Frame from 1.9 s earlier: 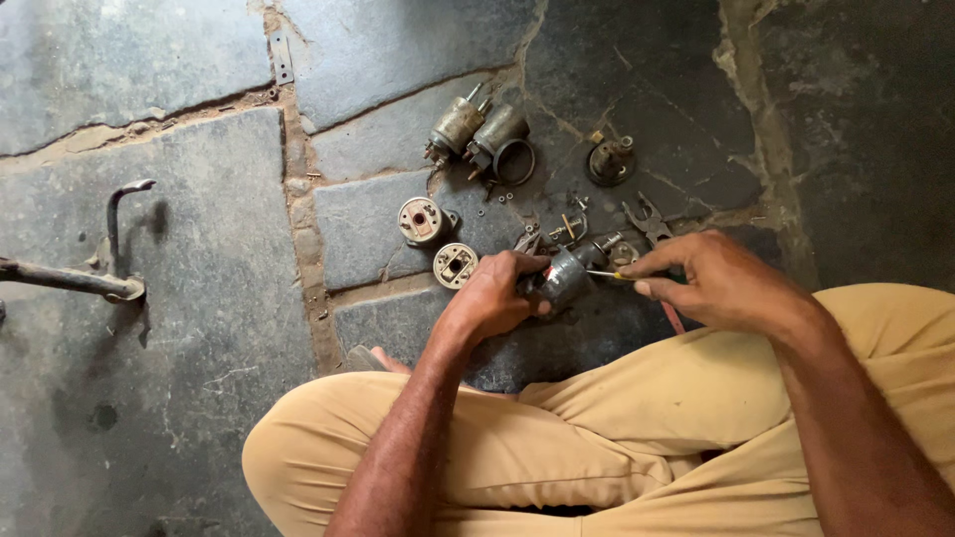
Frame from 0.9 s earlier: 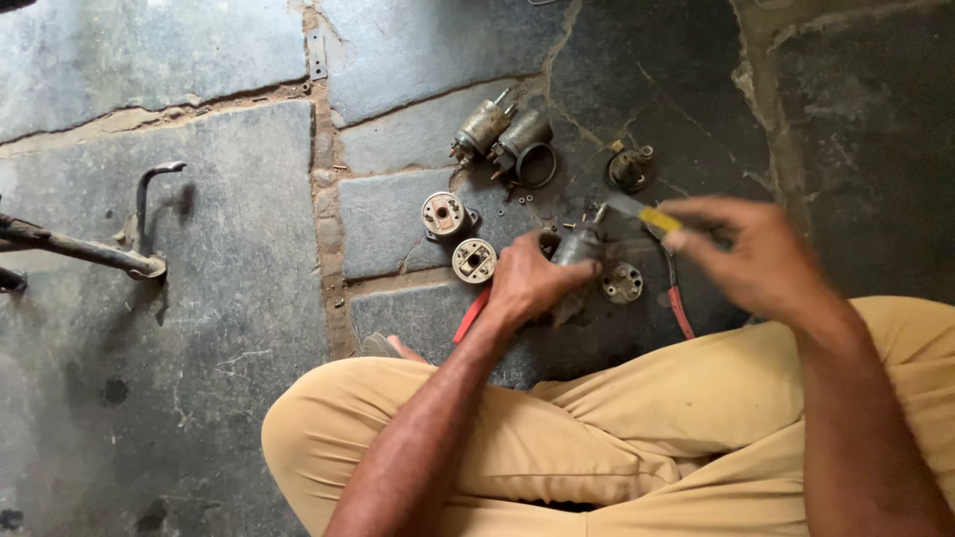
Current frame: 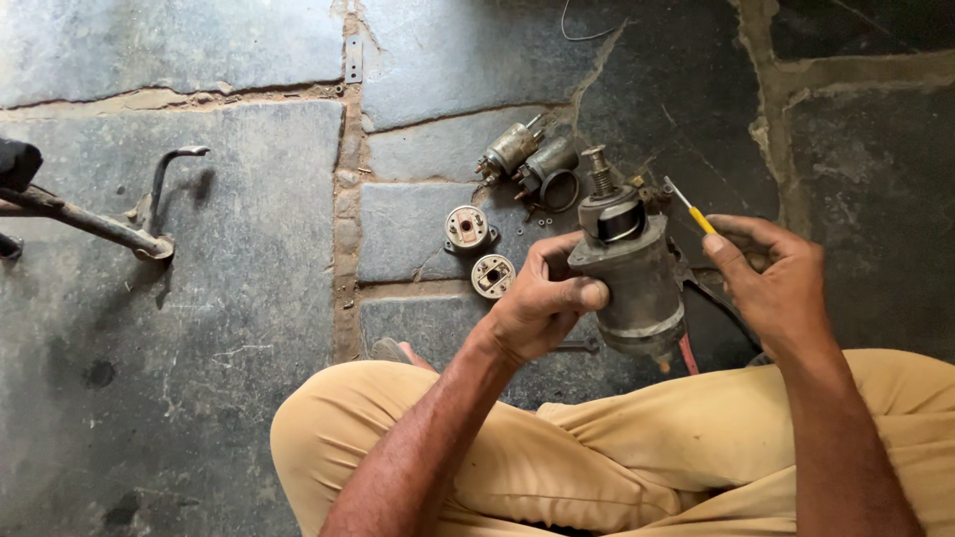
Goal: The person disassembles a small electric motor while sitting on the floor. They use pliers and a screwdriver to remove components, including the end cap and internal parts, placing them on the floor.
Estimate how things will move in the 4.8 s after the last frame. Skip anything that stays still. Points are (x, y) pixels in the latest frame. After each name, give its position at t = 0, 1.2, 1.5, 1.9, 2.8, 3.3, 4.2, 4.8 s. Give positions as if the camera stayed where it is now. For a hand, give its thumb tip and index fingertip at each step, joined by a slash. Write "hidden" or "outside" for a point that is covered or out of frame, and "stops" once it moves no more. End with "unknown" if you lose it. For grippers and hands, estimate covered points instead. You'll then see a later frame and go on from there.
grey cylindrical motor housing with flange: (634, 291) (577, 228) (578, 235) (570, 252) (585, 264) (580, 255) (591, 259) (540, 223)
yellow and green screwdriver: (703, 222) (689, 227) (688, 228) (646, 299) (614, 298) (626, 291) (622, 271) (783, 225)
dark metal plunger with shaft: (604, 186) (539, 174) (532, 173) (588, 236) (606, 246) (599, 231) (607, 227) (558, 179)
silver coil spring: (618, 224) (553, 189) (540, 182) hidden hidden hidden hidden hidden
left hand: (592, 289)/(617, 253) (526, 211)/(586, 211) (555, 232)/(588, 217) (613, 275)/(585, 230) (602, 279)/(581, 239) (613, 274)/(575, 233) (622, 293)/(603, 252) (572, 253)/(554, 214)
right hand: (707, 242)/(709, 218) (697, 249)/(698, 227) (693, 250)/(695, 228) (658, 325)/(647, 283) (634, 349)/(614, 301) (643, 330)/(635, 299) (642, 288)/(632, 277) (729, 236)/(747, 219)

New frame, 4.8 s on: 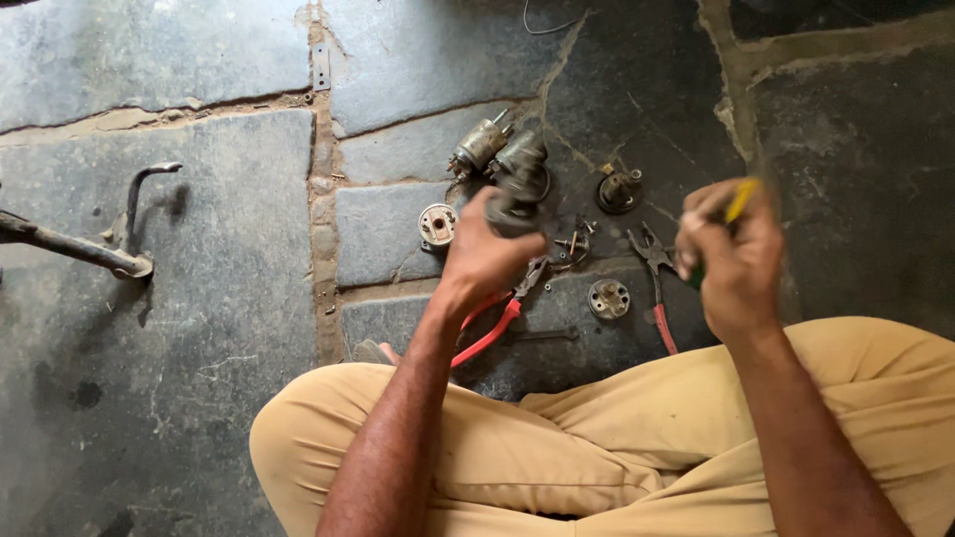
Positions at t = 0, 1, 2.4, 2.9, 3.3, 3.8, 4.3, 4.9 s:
grey cylindrical motor housing with flange: (510, 216) (573, 307) (560, 258) (562, 283) (566, 283) (579, 278) (578, 284) (564, 306)
yellow and green screwdriver: (739, 201) (645, 252) (667, 259) (597, 318) (602, 311) (650, 255) (831, 167) (654, 238)
dark metal plunger with shaft: (525, 172) (622, 307) (590, 243) (603, 252) (613, 259) (627, 269) (629, 266) (580, 226)
silver coil spring: hidden (598, 307) hidden hidden hidden (613, 274) (605, 274) (573, 246)
left hand: (543, 244)/(524, 207) (574, 331)/(581, 287) (587, 280)/(562, 234) (586, 302)/(562, 272) (576, 303)/(554, 270) (574, 272)/(576, 254) (583, 297)/(571, 264) (585, 293)/(602, 285)
right hand: (689, 216)/(705, 199) (633, 234)/(639, 225) (623, 255)/(628, 233) (601, 304)/(574, 270) (595, 298)/(584, 265) (633, 254)/(643, 243) (703, 203)/(719, 208) (606, 243)/(591, 226)

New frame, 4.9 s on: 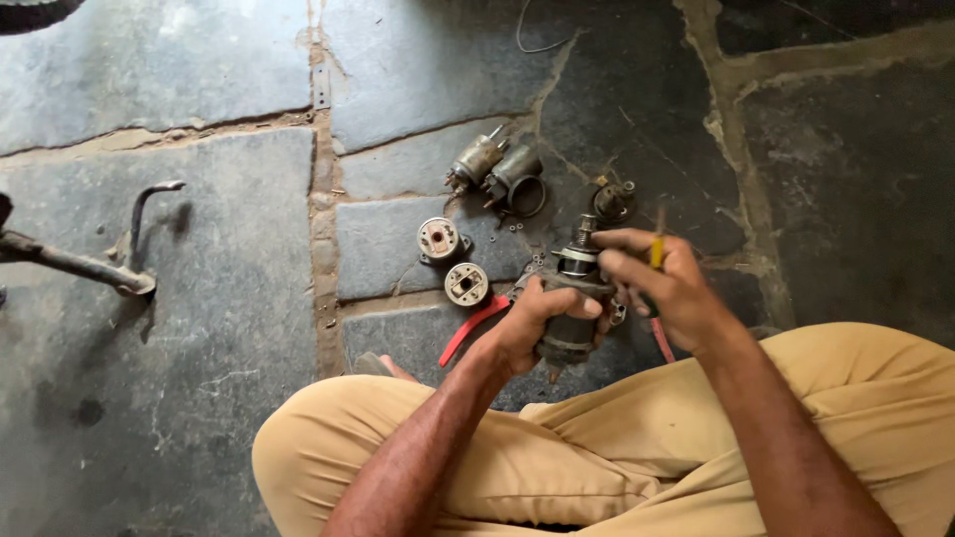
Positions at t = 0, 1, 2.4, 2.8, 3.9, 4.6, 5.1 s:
grey cylindrical motor housing with flange: (569, 321) (565, 309) (584, 289) (576, 284) (564, 276) (550, 256) (572, 270)
yellow and green screwdriver: (657, 254) (642, 240) (766, 203) (678, 219) (948, 219) (683, 201) (665, 225)
dark metal plunger with shaft: (583, 242) (559, 241) (676, 236) (631, 261) (624, 247) stops
silver coil spring: (577, 261) (569, 258) (606, 266) (597, 269) (840, 182) (678, 198) (669, 222)
left hand: (589, 307)/(606, 300) (591, 301)/(591, 272) (605, 314)/(578, 259) (604, 301)/(571, 247) (584, 300)/(549, 248) (574, 273)/(534, 233) (599, 286)/(565, 238)
right hand: (610, 258)/(594, 242) (603, 262)/(600, 268) (708, 194)/(708, 200) (636, 234)/(641, 231) (853, 201)/(866, 192) (679, 211)/(684, 195) (665, 246)/(670, 220)

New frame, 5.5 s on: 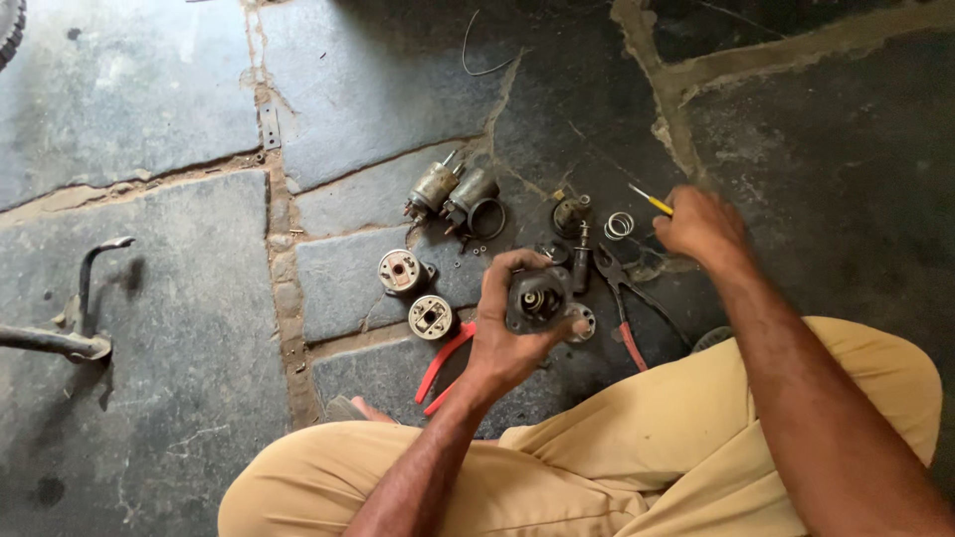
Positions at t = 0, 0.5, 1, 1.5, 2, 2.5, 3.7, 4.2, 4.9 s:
grey cylindrical motor housing with flange: (536, 300) (545, 299) (552, 292) (548, 259) (483, 279) (502, 300) (480, 296) (510, 294) (529, 289)
yellow and green screwdriver: (660, 206) (686, 253) (677, 244) stops
left hand: (585, 323)/(541, 265) (590, 327)/(546, 261) (591, 327)/(534, 237) (480, 241)/(531, 243) (434, 243)/(465, 244) (493, 245)/(487, 250) (447, 265)/(469, 253) (489, 254)/(500, 253) (512, 248)/(509, 253)
right hand: (658, 222)/(673, 208) (652, 215)/(672, 191) (564, 274)/(550, 258) (599, 230)/(591, 233) (529, 272)/(532, 262) (538, 318)/(525, 287) (609, 291)/(622, 291) (537, 308)/(549, 293) (555, 287)/(567, 281)

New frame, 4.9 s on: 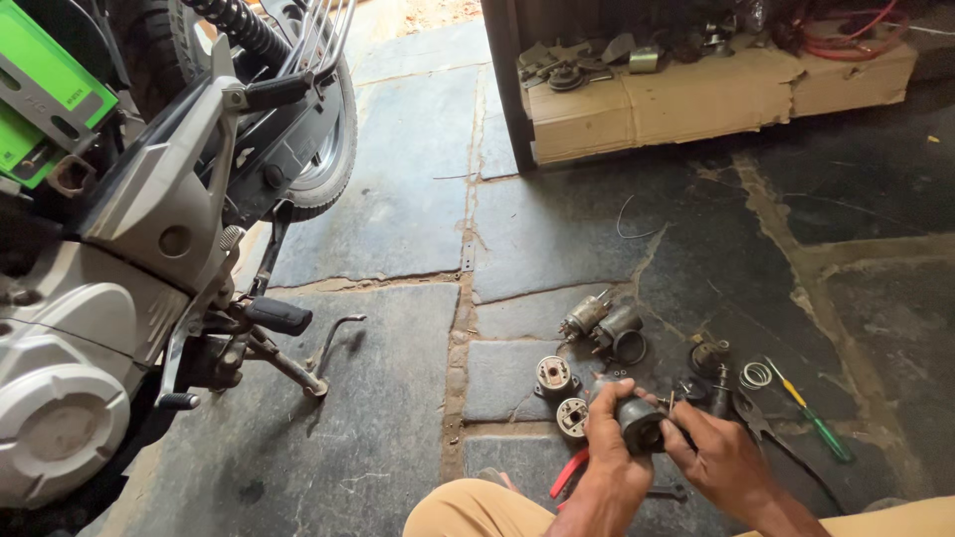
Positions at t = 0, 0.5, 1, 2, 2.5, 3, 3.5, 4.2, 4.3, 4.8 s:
grey cylindrical motor housing with flange: (639, 424) (611, 409) (582, 400) (591, 410) (597, 409) (602, 406) (610, 404) (614, 410) (616, 416) (611, 400)
yellow and green screwdriver: (797, 398) (797, 398) (797, 399) (620, 455) (618, 432) (610, 434) (639, 434) (739, 393) (759, 374) (655, 411)
left hand: (626, 383)/(623, 389) (593, 377)/(605, 376) (549, 369)/(567, 375) (547, 381)/(586, 382) (555, 381)/(586, 383) (557, 382)/(600, 384) (572, 378)/(605, 384) (569, 390)/(610, 390) (571, 390)/(608, 393) (581, 374)/(618, 379)
right hand: (664, 425)/(675, 424) (651, 425)/(646, 437) (772, 472)/(805, 467) (655, 494)/(646, 450) (656, 475)/(639, 436) (646, 488)/(624, 429) (658, 458)/(646, 422) (734, 407)/(739, 391) (755, 394)/(757, 380) (640, 408)/(655, 397)

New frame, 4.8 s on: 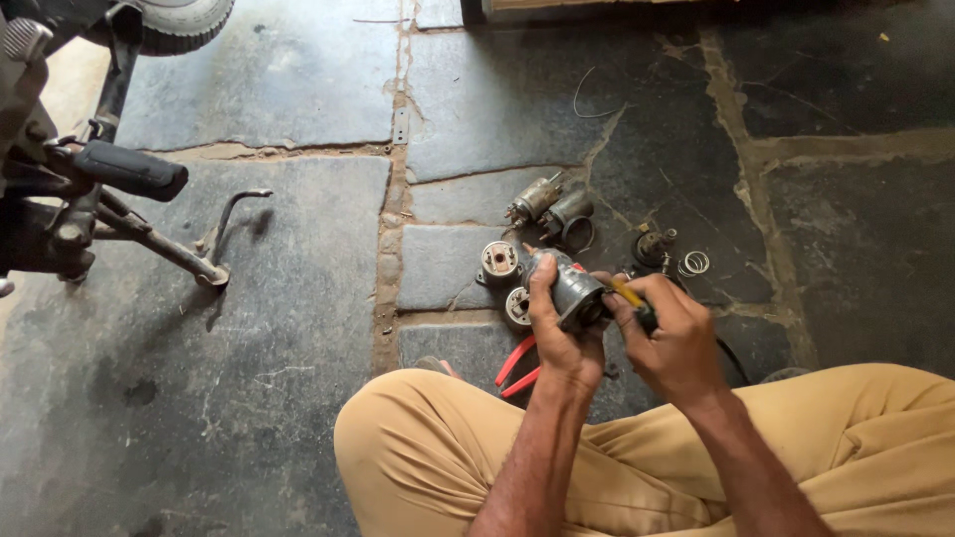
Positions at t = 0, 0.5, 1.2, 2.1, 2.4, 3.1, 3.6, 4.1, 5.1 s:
grey cylindrical motor housing with flange: (569, 292) (446, 275) (546, 276) (559, 295) (515, 287) (522, 264) (521, 257) (539, 285) (577, 298)
yellow and green screwdriver: (628, 295) (626, 342) (613, 296) (635, 326) (639, 364) (569, 336) (580, 314) (565, 325) (779, 242)
left hand: (539, 265)/(575, 272) (402, 259)/(451, 241) (507, 247)/(552, 248) (497, 254)/(536, 258) (462, 247)/(500, 246) (503, 239)/(522, 229) (511, 239)/(534, 233) (516, 255)/(539, 268) (537, 273)/(574, 282)
right hand: (603, 297)/(618, 286) (608, 344)/(611, 336) (584, 310)/(592, 317) (599, 351)/(600, 361) (616, 373)/(627, 368) (589, 356)/(574, 317) (596, 339)/(583, 299) (575, 347)/(566, 314) (790, 263)/(770, 274)

